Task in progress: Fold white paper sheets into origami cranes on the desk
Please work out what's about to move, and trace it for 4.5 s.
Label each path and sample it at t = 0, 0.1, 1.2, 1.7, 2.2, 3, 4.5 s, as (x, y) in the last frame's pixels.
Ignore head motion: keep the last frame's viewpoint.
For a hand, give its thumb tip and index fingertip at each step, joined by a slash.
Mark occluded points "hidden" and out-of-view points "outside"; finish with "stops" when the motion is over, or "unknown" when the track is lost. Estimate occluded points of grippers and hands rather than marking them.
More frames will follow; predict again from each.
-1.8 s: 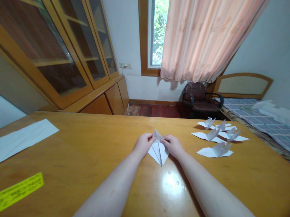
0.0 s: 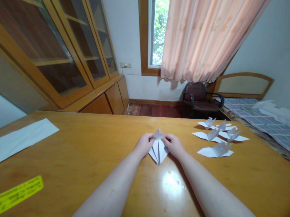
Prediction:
partly folded white paper crane: (159, 148) (159, 148) (158, 148) (157, 147) (158, 146) (158, 146) (160, 141)
left hand: (155, 139)/(158, 138) (155, 139)/(157, 137) (155, 139)/(157, 138) (155, 139)/(157, 137) (154, 139)/(156, 133) (155, 138)/(156, 136) (154, 133)/(155, 129)

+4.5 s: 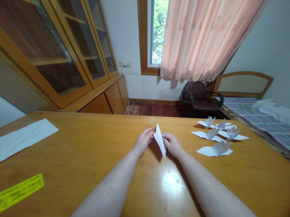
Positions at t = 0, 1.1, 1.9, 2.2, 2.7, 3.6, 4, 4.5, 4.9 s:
left hand: (154, 132)/(155, 129) (158, 139)/(153, 127) (155, 138)/(154, 131) (152, 142)/(153, 130) (153, 141)/(155, 137) (158, 148)/(161, 140) (157, 151)/(161, 139) (156, 142)/(155, 144) (153, 142)/(152, 141)
right hand: (162, 138)/(158, 138) (159, 142)/(159, 141) (160, 141)/(160, 139) (164, 141)/(162, 139) (160, 143)/(156, 140) (163, 139)/(161, 135) (163, 139)/(161, 138) (160, 141)/(156, 139) (160, 147)/(156, 138)

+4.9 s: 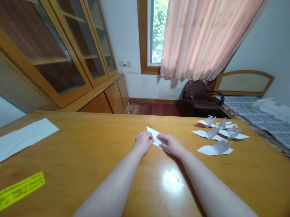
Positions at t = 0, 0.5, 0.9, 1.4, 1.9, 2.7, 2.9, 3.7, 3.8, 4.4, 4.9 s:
left hand: (154, 141)/(153, 141) (158, 144)/(161, 140) (154, 142)/(159, 140) (157, 142)/(161, 141) (157, 144)/(161, 140) (155, 142)/(156, 135) (155, 142)/(156, 136) (157, 143)/(160, 141) stops
right hand: (160, 146)/(156, 137) (159, 146)/(160, 134) (163, 140)/(166, 133) (163, 141)/(166, 138) (163, 141)/(166, 140) (163, 141)/(157, 136) (165, 140)/(161, 141) (162, 140)/(161, 140) (162, 140)/(161, 137) (158, 149)/(162, 132) (159, 144)/(165, 131)

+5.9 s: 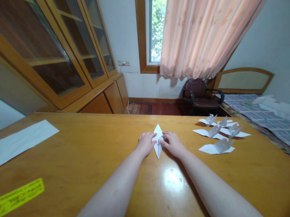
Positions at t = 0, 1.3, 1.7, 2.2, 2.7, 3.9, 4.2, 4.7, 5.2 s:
left hand: (156, 142)/(157, 135) (158, 146)/(163, 140) (163, 153)/(167, 149) (161, 147)/(160, 147) (158, 139)/(158, 141) (156, 140)/(158, 138) (155, 138)/(156, 138) (155, 138)/(158, 135) (154, 141)/(156, 130)
right hand: (160, 141)/(161, 139) (167, 137)/(166, 137) (167, 137)/(166, 137) (164, 137)/(163, 139) (165, 136)/(162, 136) (166, 137)/(165, 134) (164, 140)/(161, 138) (159, 144)/(157, 137) (164, 144)/(157, 137)

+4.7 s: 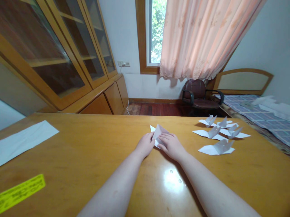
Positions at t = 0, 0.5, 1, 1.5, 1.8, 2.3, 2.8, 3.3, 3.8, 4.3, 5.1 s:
left hand: (155, 138)/(158, 136) (154, 142)/(156, 130) (153, 140)/(157, 132) (159, 142)/(160, 137) (159, 143)/(160, 139) (160, 144)/(158, 139) (157, 142)/(156, 140) (155, 142)/(155, 141) (152, 135)/(151, 140) (148, 130)/(149, 131) (155, 142)/(154, 142)
right hand: (159, 145)/(157, 138) (164, 145)/(156, 138) (160, 145)/(158, 135) (161, 144)/(157, 144) (159, 147)/(158, 146) (160, 143)/(159, 144) (163, 141)/(160, 140) (159, 147)/(157, 148) (158, 151)/(156, 153) (157, 153)/(156, 153) (166, 139)/(165, 142)

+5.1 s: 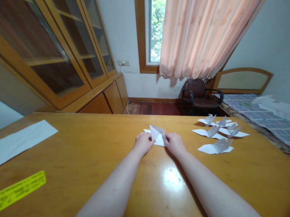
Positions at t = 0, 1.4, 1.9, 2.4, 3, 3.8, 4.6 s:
partly folded white paper crane: (157, 137) (155, 141) (156, 147) (159, 156) (159, 152) (156, 147) (154, 143)
right hand: (165, 139)/(164, 141) (160, 143)/(158, 134) (159, 142)/(160, 142) (161, 139)/(162, 142) (161, 139)/(161, 141) (158, 160)/(158, 134) (156, 157)/(155, 139)

